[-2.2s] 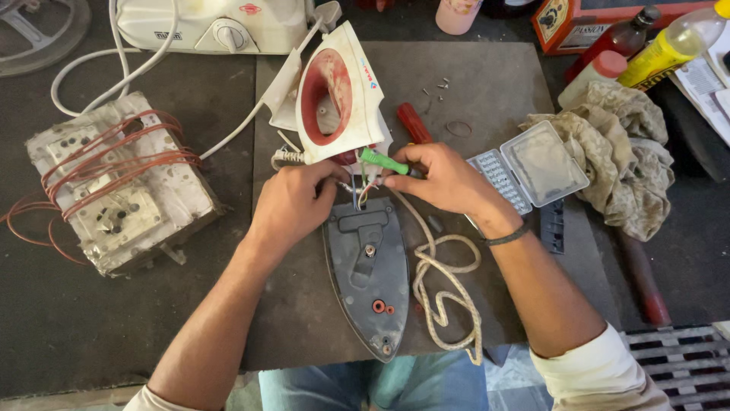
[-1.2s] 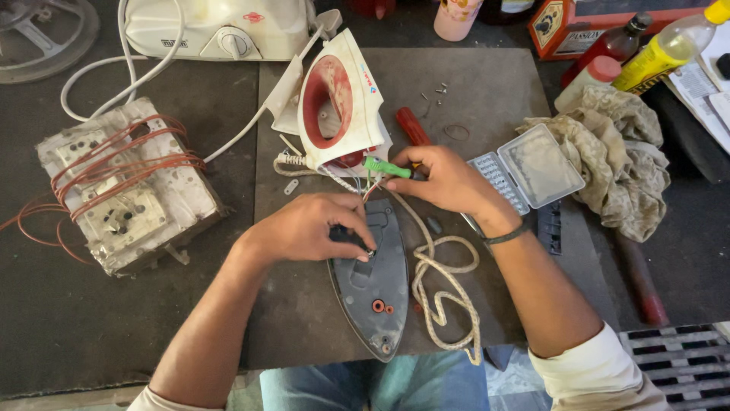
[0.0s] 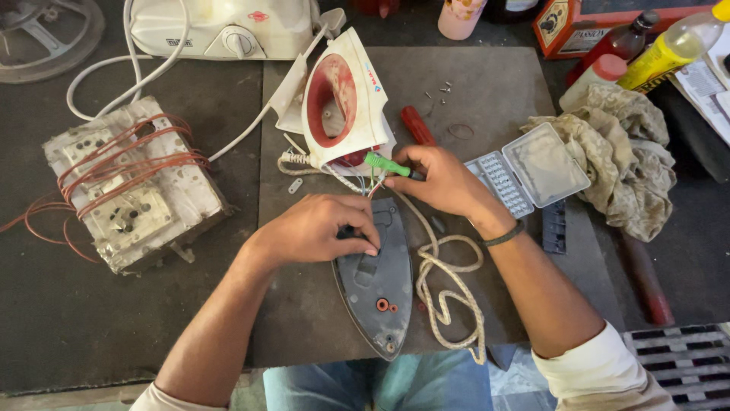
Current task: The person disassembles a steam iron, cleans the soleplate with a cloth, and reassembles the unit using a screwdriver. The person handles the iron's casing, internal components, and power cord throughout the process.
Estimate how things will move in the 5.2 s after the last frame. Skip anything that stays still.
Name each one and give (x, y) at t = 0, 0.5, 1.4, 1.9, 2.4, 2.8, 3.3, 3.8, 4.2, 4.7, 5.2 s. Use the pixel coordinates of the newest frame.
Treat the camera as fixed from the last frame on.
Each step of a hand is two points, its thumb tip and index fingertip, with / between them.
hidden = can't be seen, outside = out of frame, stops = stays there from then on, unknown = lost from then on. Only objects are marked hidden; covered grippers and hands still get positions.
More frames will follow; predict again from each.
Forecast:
white and red iron casing: (346, 100) (346, 100) (346, 100) (346, 100) (346, 100) (346, 100) (346, 100) (347, 102) (348, 99) (370, 77) (382, 76)
green-handled screwdriver: (392, 167) (392, 165) (395, 161) (421, 134) (407, 148) (409, 150) (412, 149) (407, 152) (412, 135) (442, 120) (440, 130)
left hand: (371, 255)/(375, 244) (368, 253)/(375, 244) (368, 253)/(375, 245) (352, 214)/(363, 201) (361, 190)/(371, 181) (364, 199)/(376, 192) (331, 153)/(344, 154) (350, 173)/(336, 112) (345, 160)/(334, 122) (344, 158)/(337, 123) (350, 168)/(350, 128)
right hand: (389, 185)/(396, 169) (388, 186)/(396, 167) (393, 183)/(393, 173) (413, 151)/(417, 152) (408, 164)/(411, 145) (406, 167)/(412, 149) (410, 160)/(412, 142) (408, 163)/(411, 147) (413, 149)/(420, 135) (420, 137)/(427, 130) (405, 158)/(425, 111)

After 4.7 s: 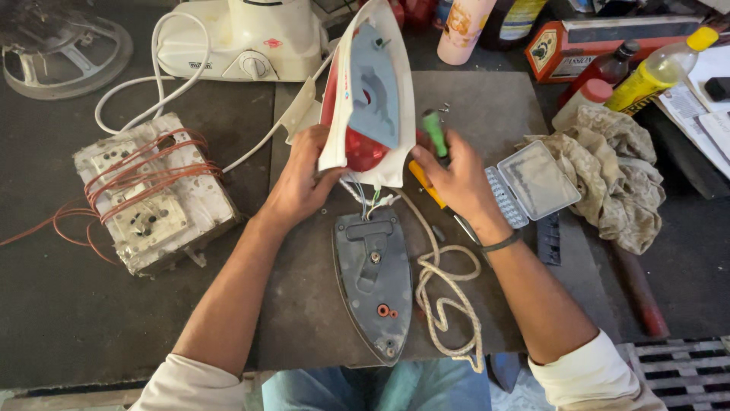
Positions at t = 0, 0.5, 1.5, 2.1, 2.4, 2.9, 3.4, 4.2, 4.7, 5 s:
white and red iron casing: (368, 97) (379, 96) (355, 98) (328, 89) (315, 91) (306, 93) (312, 96) (293, 110) (302, 116) (307, 120)
green-handled screwdriver: (436, 136) (434, 145) (409, 181) (399, 189) (405, 184) (405, 181) (408, 184) (401, 181) stops
left hand: (344, 170)/(338, 138) (350, 180)/(349, 142) (347, 173)/(334, 125) (327, 157)/(320, 125) (322, 157)/(315, 122) (315, 168)/(315, 134) (328, 177)/(321, 136) (296, 178)/(318, 157) (312, 199)/(322, 153) (317, 201)/(324, 152)
right hand: (415, 152)/(423, 146) (401, 170)/(419, 128) (386, 186)/(405, 129) (381, 205)/(391, 151) (391, 192)/(391, 171) (396, 190)/(392, 166) (394, 196)/(392, 174) (392, 188)/(394, 170) (395, 185)/(396, 166) (389, 186)/(393, 167)

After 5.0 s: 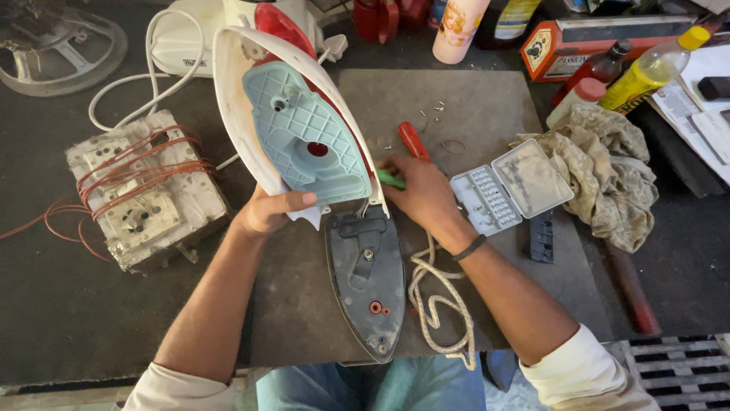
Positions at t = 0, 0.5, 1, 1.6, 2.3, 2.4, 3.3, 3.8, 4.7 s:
white and red iron casing: (297, 120) (301, 123) (317, 131) (313, 130) (371, 196) (382, 218) (365, 258) (373, 262) (349, 239)
green-handled screwdriver: (392, 179) (394, 181) (400, 177) (406, 159) hidden hidden (397, 173) (401, 172) (418, 132)
left hand: (307, 200)/(315, 152) (310, 204)/(320, 157) (317, 212)/(324, 169) (317, 206)/(322, 169) (348, 240)/(364, 175) (346, 251)/(371, 197) (335, 294)/(362, 247) (343, 331)/(374, 264) (306, 274)/(336, 207)
right hand: (380, 185)/(384, 166) (384, 184)/(382, 172) (389, 186)/(387, 175) (389, 169)/(389, 167) (391, 189)/(381, 157) (387, 194)/(381, 165) (377, 197)/(384, 155) (381, 200)/(384, 173) (407, 145)/(400, 132)

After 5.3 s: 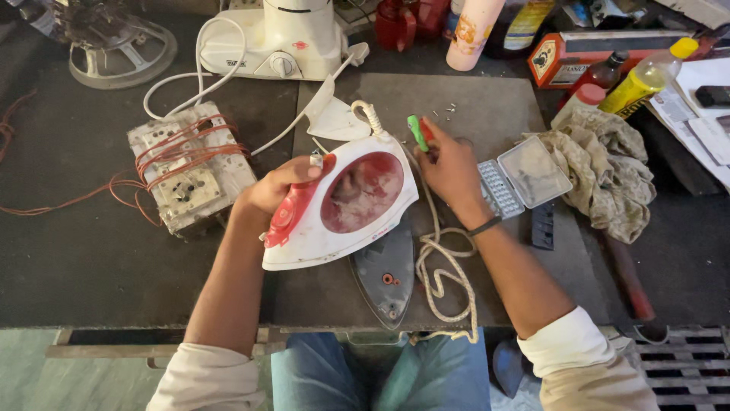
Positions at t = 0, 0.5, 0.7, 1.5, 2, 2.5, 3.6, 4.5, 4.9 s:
beige patterned cloth: (599, 169) (599, 169) (599, 169) (573, 137) (511, 181) (496, 182) (511, 187) stops
left hand: (313, 174)/(342, 184) (303, 180)/(334, 176) (299, 179)/(330, 184) (299, 178)/(339, 177) (302, 183)/(339, 173) (313, 197)/(328, 179) (318, 200)/(327, 200) (321, 198)/(329, 198) (323, 197)/(334, 198)
right hand: (417, 152)/(426, 117) (404, 165)/(401, 147) (410, 159)/(409, 143) (601, 128)/(616, 114) (378, 186)/(377, 178) (384, 231)/(360, 219) (378, 217)/(363, 204) (363, 225)/(357, 212) (387, 212)/(376, 199)

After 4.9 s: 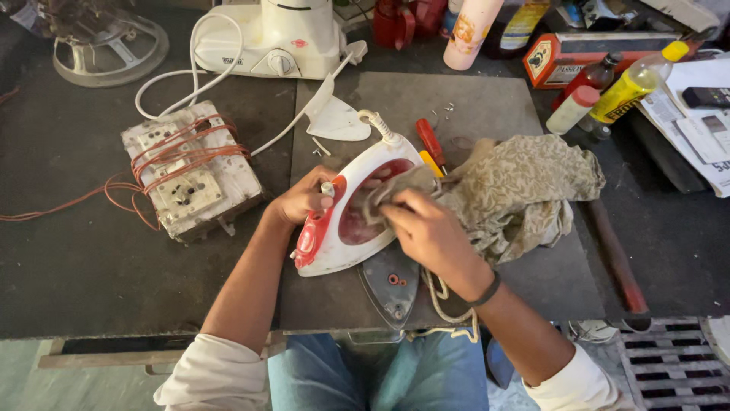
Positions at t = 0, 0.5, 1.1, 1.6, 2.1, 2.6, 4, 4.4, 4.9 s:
right hand: (393, 218)/(383, 206) (383, 226)/(371, 213) (371, 258)/(366, 251) (374, 255)/(370, 248) (402, 215)/(406, 206) (371, 225)/(370, 217) (380, 220)/(386, 216) (390, 209)/(392, 205) (394, 195)/(396, 186)

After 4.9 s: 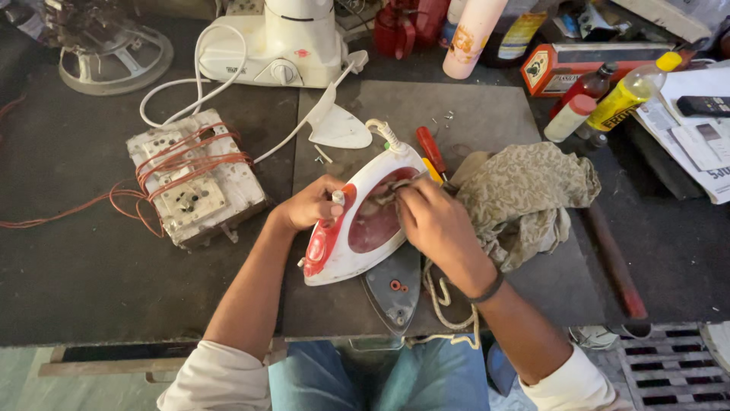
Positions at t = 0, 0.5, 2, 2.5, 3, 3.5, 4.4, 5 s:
right hand: (400, 201)/(401, 192) (392, 209)/(389, 200) (409, 205)/(406, 187) (415, 202)/(417, 190) (405, 211)/(410, 201) (404, 205)/(401, 194) (417, 214)/(421, 205) (400, 230)/(404, 221)

